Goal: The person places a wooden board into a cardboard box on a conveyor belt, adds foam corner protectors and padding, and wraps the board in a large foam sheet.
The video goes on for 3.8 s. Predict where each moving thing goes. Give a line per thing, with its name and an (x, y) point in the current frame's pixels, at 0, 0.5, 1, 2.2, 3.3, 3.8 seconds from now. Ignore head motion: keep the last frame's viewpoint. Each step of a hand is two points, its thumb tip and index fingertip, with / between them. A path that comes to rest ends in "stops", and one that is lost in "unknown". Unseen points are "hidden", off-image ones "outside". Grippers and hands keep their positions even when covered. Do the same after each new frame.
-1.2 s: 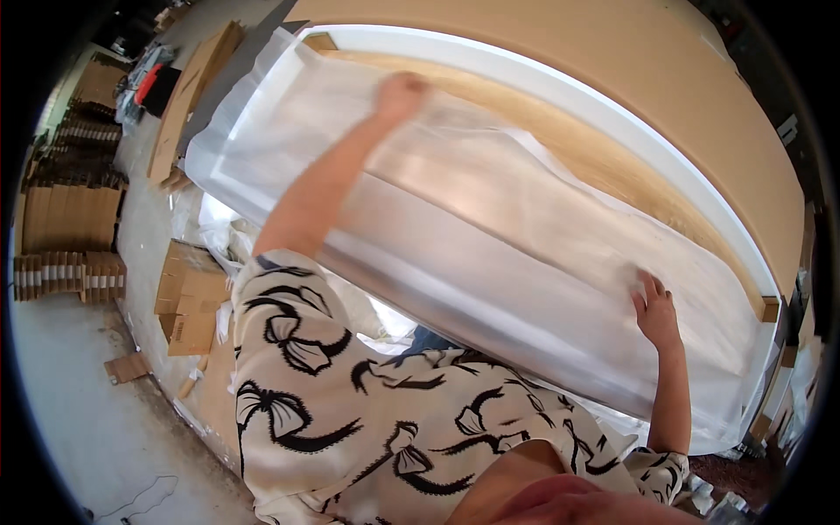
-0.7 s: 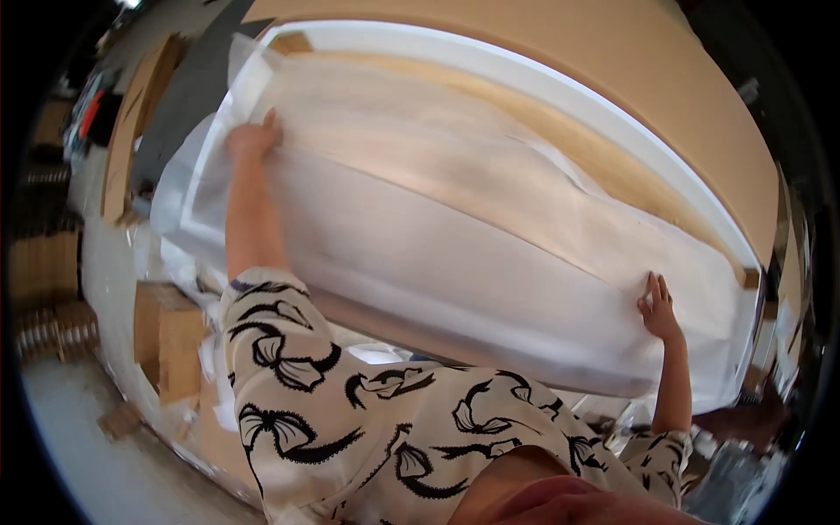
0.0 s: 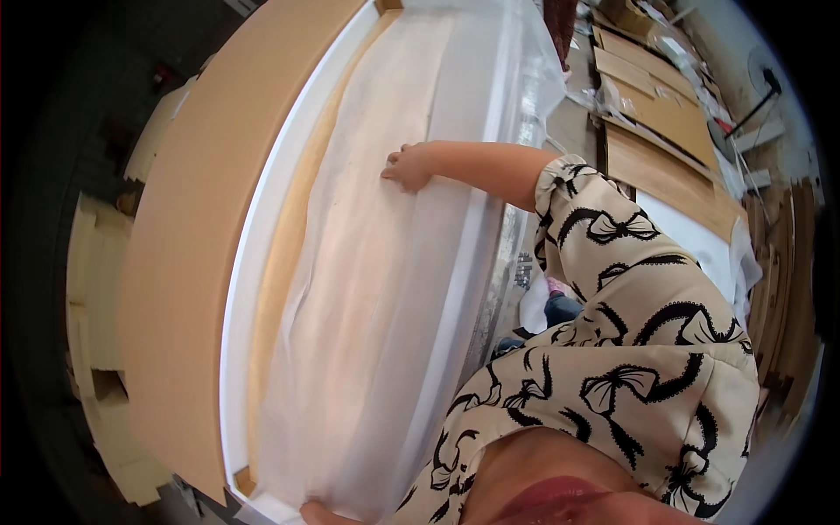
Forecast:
large white foam sheet: (394, 262) (322, 76) stops
long light wooden board: (667, 184) (667, 184) (667, 184) (567, 104) (593, 155) (601, 52)
left hand: (287, 476)/(297, 481) (208, 425)/(211, 423) (434, 253)/(431, 248) (500, 212)/(500, 206) (555, 134)/(537, 137) (528, 75)/(501, 77)
right hand: (404, 189)/(385, 177) (477, 243)/(476, 231) (613, 323)/(614, 330) (554, 170)/(552, 179) (541, 235)/(541, 239) (621, 181)/(610, 175)

